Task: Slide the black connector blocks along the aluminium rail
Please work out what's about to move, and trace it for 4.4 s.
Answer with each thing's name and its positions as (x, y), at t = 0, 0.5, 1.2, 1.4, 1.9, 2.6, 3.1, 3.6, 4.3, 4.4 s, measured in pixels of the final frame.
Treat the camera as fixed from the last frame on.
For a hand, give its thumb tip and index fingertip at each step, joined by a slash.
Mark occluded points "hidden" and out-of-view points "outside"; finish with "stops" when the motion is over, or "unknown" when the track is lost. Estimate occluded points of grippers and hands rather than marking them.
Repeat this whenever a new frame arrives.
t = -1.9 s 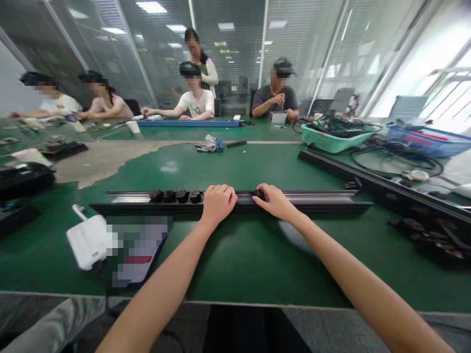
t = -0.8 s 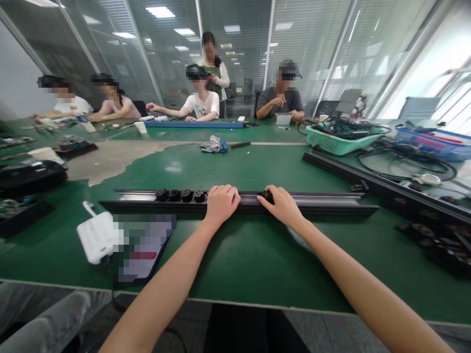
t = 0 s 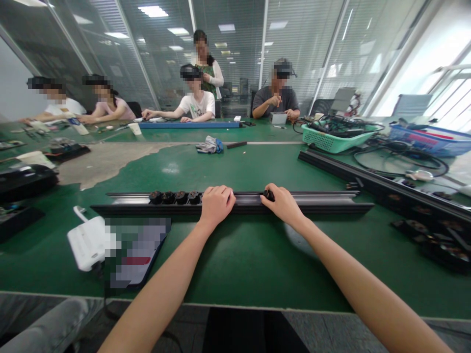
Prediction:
black connector block: (269, 195) (272, 195) (273, 194) (272, 195) (275, 195) (278, 195) (280, 194) (283, 194) stops
right hand: (262, 196)/(265, 194) (266, 196)/(269, 193) (266, 196)/(269, 193) (266, 198)/(268, 194) (268, 197)/(270, 193) (271, 196)/(273, 194) (274, 196)/(275, 194) (277, 195)/(280, 194) stops

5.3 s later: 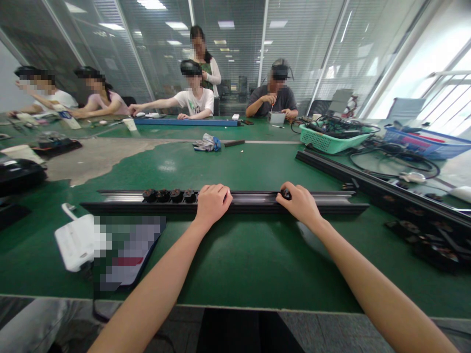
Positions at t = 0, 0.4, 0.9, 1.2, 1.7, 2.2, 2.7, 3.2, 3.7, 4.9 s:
black connector block: (286, 194) (287, 194) (286, 195) (286, 195) (288, 194) (293, 194) (297, 193) (301, 194) (305, 194) (312, 194)
right hand: (280, 194)/(281, 193) (281, 194)/(284, 193) (279, 196)/(282, 194) (281, 195)/(283, 193) (282, 195)/(285, 192) (286, 195)/(289, 192) (290, 196)/(293, 192) (293, 195)/(297, 192) (296, 195)/(301, 193) (303, 195)/(310, 193)

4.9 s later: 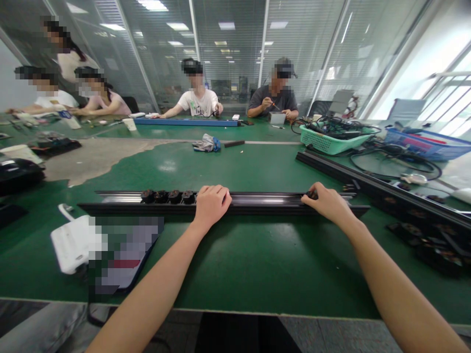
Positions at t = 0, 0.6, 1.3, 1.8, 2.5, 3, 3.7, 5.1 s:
black connector block: (312, 195) (315, 195) (317, 196) (322, 196) (324, 195) (325, 196) (328, 196) (338, 196)
right hand: (303, 196)/(311, 195) (305, 195)/(317, 196) (307, 195)/(320, 203) (312, 195)/(324, 203) (313, 196)/(325, 202) (316, 196)/(328, 205) (317, 196)/(331, 206) (327, 196)/(340, 205)

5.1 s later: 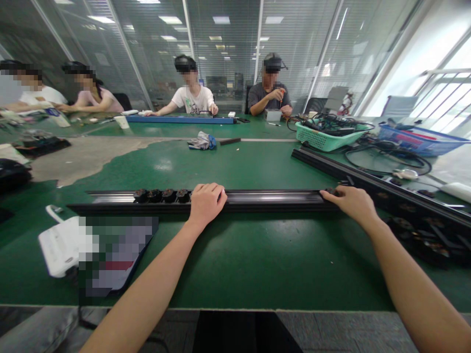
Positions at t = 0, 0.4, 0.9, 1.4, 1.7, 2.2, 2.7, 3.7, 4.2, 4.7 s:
black connector block: (332, 192) (333, 192) (337, 193) (342, 192) (345, 192) (346, 192) (350, 192) (353, 192) stops
right hand: (321, 192)/(334, 202) (322, 193)/(335, 201) (327, 193)/(339, 199) (332, 193)/(343, 199) (334, 193)/(345, 198) (336, 193)/(348, 198) (339, 193)/(352, 199) (341, 192)/(352, 196) (344, 192)/(355, 198) (344, 192)/(357, 198)

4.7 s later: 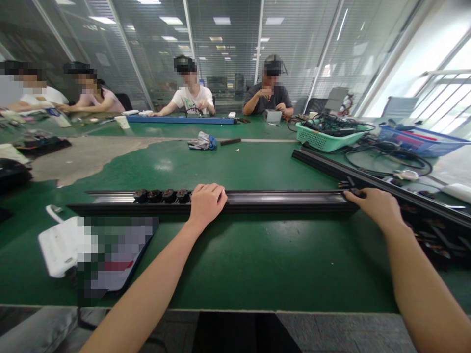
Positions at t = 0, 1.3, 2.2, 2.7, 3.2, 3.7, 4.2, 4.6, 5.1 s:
black connector block: (357, 193) (364, 194) (376, 196) (374, 196) (368, 204) stops
left hand: (224, 192)/(225, 193) (224, 192)/(225, 193) (223, 192)/(224, 194) (223, 192)/(223, 194) (223, 192)/(224, 194) (221, 192)/(223, 190) (196, 184)/(199, 191) (196, 185)/(196, 193) (195, 185)/(196, 194)
right hand: (345, 193)/(357, 199) (351, 192)/(365, 200) (367, 194)/(385, 200) (363, 196)/(375, 192) unknown

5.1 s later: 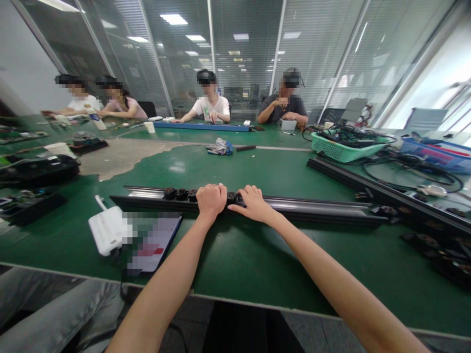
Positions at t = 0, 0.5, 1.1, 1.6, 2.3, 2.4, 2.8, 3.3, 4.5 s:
right hand: (229, 207)/(238, 198) (229, 206)/(236, 194) (231, 203)/(233, 195) (233, 204)/(236, 196) (235, 204)/(239, 198) (235, 204)/(239, 199) (237, 204)/(240, 199) stops

